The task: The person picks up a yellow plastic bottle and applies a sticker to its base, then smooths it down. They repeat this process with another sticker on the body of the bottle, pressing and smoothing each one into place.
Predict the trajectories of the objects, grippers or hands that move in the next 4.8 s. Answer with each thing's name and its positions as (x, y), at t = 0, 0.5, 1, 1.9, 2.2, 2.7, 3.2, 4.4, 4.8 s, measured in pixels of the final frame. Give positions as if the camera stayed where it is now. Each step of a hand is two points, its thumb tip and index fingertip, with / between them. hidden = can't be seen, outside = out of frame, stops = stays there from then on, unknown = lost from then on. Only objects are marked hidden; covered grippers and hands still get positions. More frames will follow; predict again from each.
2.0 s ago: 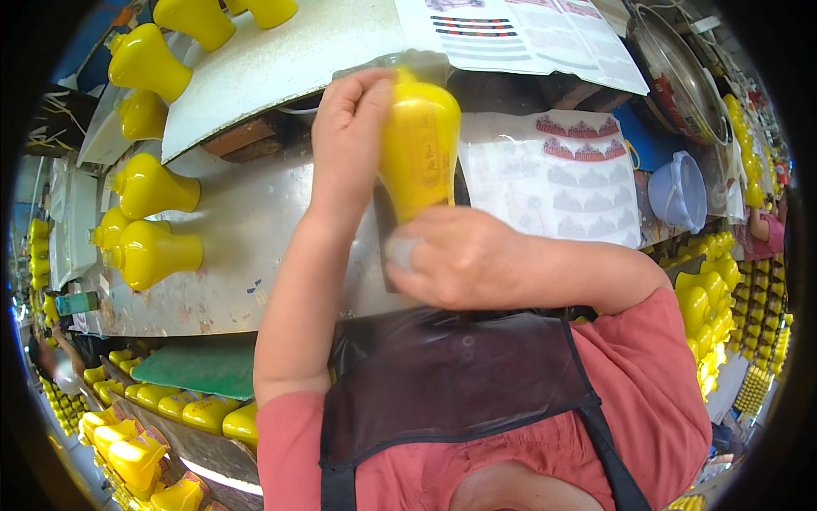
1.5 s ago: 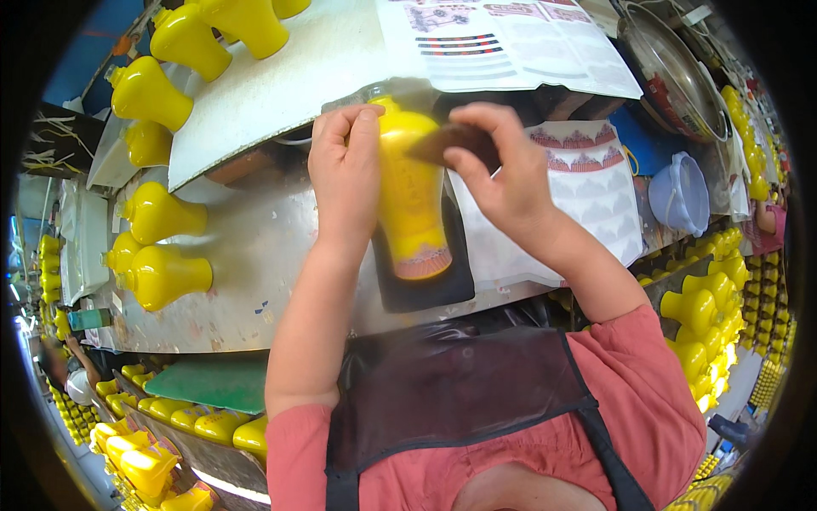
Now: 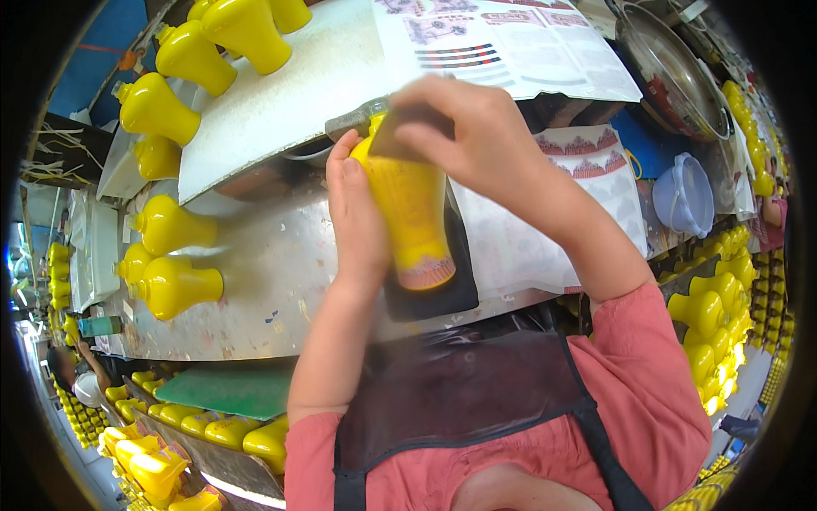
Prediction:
flat brown scraper: (408, 134) (404, 109) (414, 109) (400, 148) (381, 161) (407, 215) (433, 222) (416, 127) (420, 139)
left hand: (356, 157)/(356, 133) (407, 173)/(356, 136) (381, 146)/(368, 128) (423, 255)/(386, 200) (409, 202)/(341, 161) (366, 157)/(366, 131) (370, 141)/(369, 132) (361, 144)/(370, 133) (371, 163)/(364, 141)
right hand: (413, 131)/(405, 105) (398, 114)/(389, 93) (403, 106)/(395, 84) (402, 129)/(392, 110) (390, 162)/(382, 144) (432, 230)/(415, 225) (446, 265)/(439, 260) (418, 115)/(417, 91) (428, 135)/(432, 111)

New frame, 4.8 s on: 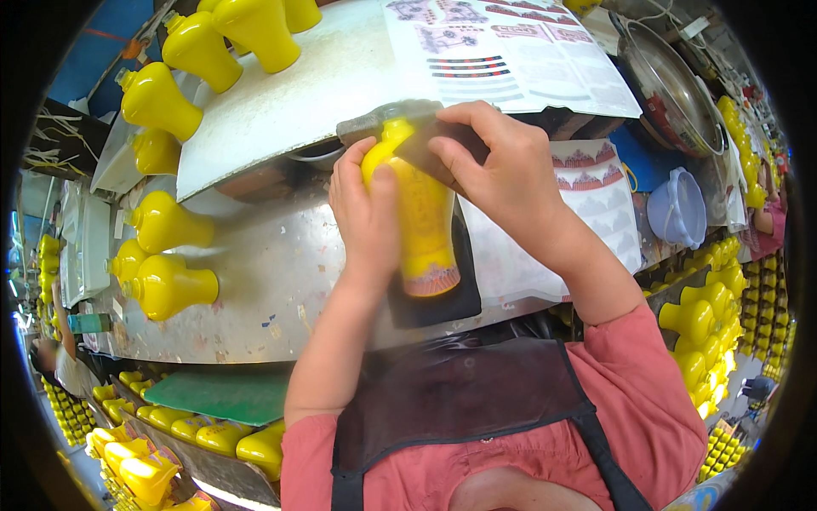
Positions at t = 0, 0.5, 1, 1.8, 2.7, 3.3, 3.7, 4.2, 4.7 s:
flat brown scraper: (434, 147) (436, 124) (475, 133) (515, 208) (493, 77) (482, 68) (515, 118) (571, 241) (595, 261)
purple floral sticker: (449, 38) (449, 38) (449, 38) (449, 38) (449, 38) (442, 33) (429, 79) (499, 229) (559, 235)
left hand: (381, 168)/(373, 146) (374, 187)/(353, 157) (434, 280)/(383, 218) (409, 248)/(340, 189) (409, 238)/(348, 186) (414, 237)/(355, 187) (397, 124)/(356, 64) (475, 224)/(480, 161) (404, 215)/(388, 164)
right hand: (442, 143)/(447, 120) (436, 117)/(436, 93) (455, 138)/(454, 114) (503, 165)/(494, 172) (474, 42)/(479, 43) (468, 30)/(469, 30) (460, 97)/(448, 80) (503, 175)/(492, 205) (567, 180)/(566, 173)

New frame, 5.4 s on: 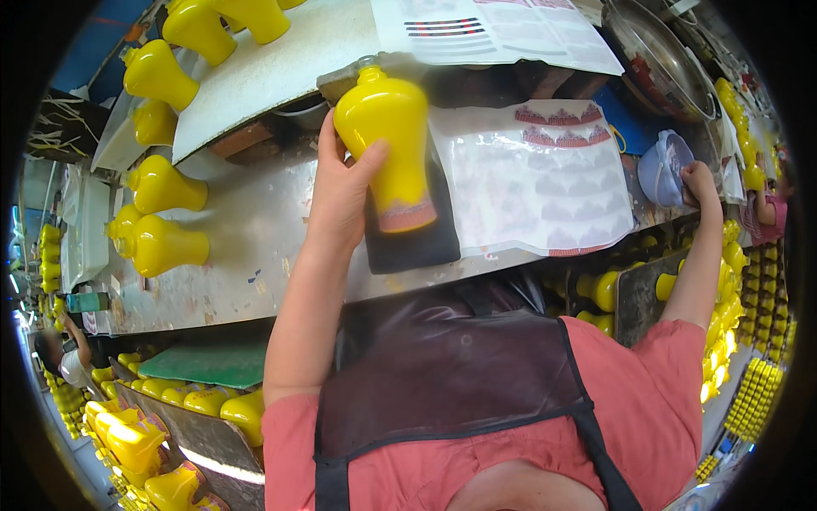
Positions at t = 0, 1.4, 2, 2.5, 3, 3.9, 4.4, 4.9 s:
flat brown scraper: (689, 195) (447, 140) (454, 141) (474, 197) (467, 201) (465, 219) stops
purple floral sticker: (673, 166) (392, 145) (400, 149) (400, 153) (398, 152) (391, 150) stops
left hand: (385, 142)/(343, 111) (400, 170)/(338, 136) (404, 171)/(325, 122) (393, 158)/(344, 100) (388, 159)/(337, 100) (385, 172)/(329, 127) (390, 178)/(333, 129) (390, 180)/(333, 129)
right hand: (684, 167)/(689, 170) (381, 89)/(381, 82) (399, 70)/(410, 72) (421, 156)/(423, 98) (420, 154)/(428, 92) (419, 164)/(430, 98) (413, 173)/(429, 99) (415, 175)/(430, 97)

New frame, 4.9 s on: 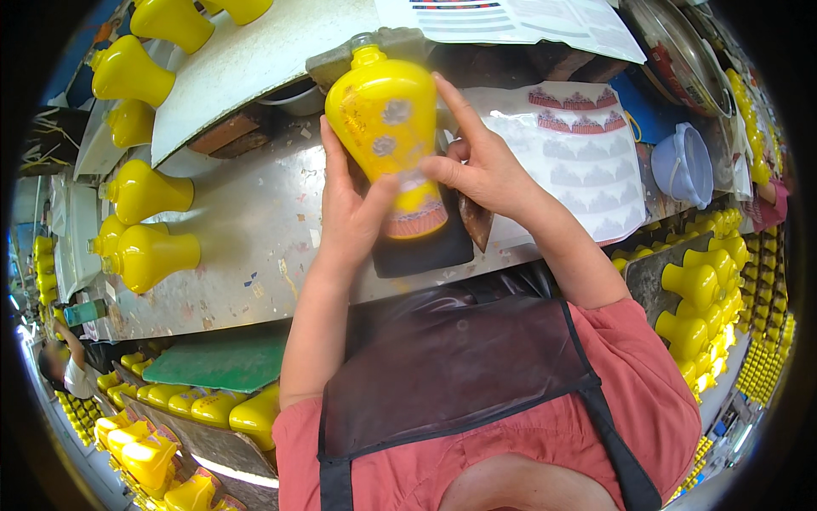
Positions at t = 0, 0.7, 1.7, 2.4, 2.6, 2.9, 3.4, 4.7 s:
flat brown scraper: (475, 218) (483, 211) (461, 188) (473, 193) (468, 197) (472, 193) (469, 188) (483, 195)
purple floral sticker: (396, 144) (396, 145) (411, 147) (402, 148) (404, 147) (413, 150) (413, 150) (402, 145)
left hand: (395, 175)/(327, 116) (390, 174)/(326, 115) (402, 167)/(328, 117) (373, 163)/(325, 115) (387, 172)/(328, 114) (410, 164)/(328, 119) (399, 164)/(330, 119) (363, 166)/(323, 117)
right hand: (423, 168)/(437, 78) (431, 150)/(439, 80) (411, 122)/(419, 73) (422, 120)/(422, 70) (416, 134)/(426, 70) (414, 125)/(425, 73) (413, 123)/(422, 74) (432, 136)/(431, 71)

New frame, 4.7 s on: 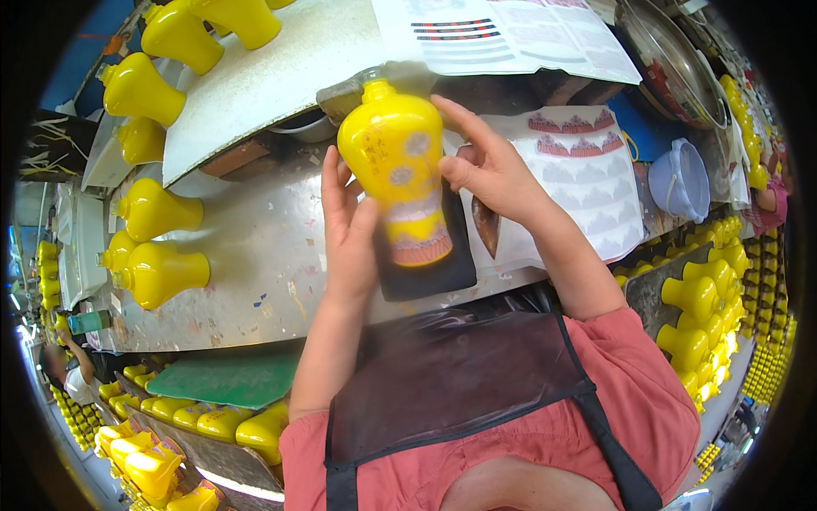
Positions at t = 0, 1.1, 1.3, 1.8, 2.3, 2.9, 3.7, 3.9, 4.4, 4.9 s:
flat brown scraper: (485, 222) (484, 212) (483, 226) (475, 246) (475, 243) (477, 241) (468, 219) stops
left hand: (371, 195)/(333, 146) (365, 181)/(331, 134) (380, 178)/(336, 133) (402, 197)/(325, 142) (405, 198)/(327, 142) (408, 198)/(331, 145) (411, 190)/(372, 130) (413, 191)/(372, 128) (418, 193)/(378, 130) unknown
right hand: (437, 166)/(435, 102) (441, 119)/(419, 96) (442, 143)/(430, 103) (424, 185)/(440, 104) (421, 186)/(438, 108) (426, 185)/(439, 110) (413, 158)/(417, 97) stops

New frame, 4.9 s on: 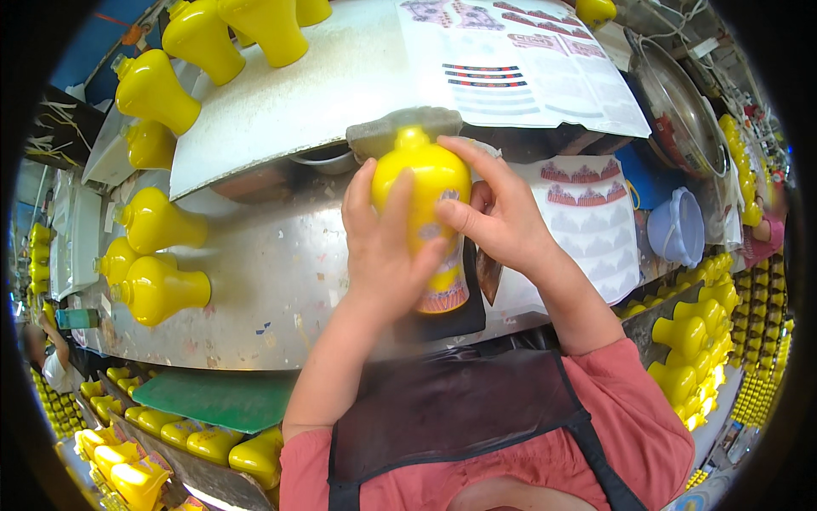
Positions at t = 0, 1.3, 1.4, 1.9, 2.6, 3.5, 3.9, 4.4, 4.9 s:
flat brown scraper: (488, 270) (460, 257) (463, 264) (476, 284) (485, 271) (453, 284) (458, 247) (478, 173) (450, 267)
purple floral sticker: (438, 230) (431, 224) (429, 222) (416, 220) (416, 220) (416, 221) (412, 223) (419, 221) (422, 220)
right hand: (439, 210)/(446, 144) (476, 285)/(462, 283) (482, 285)/(471, 281) (436, 244)/(461, 166) (446, 229)/(464, 152) (457, 292)/(448, 288) (458, 237)/(463, 215) (461, 194)/(474, 166) (463, 271)/(463, 278)

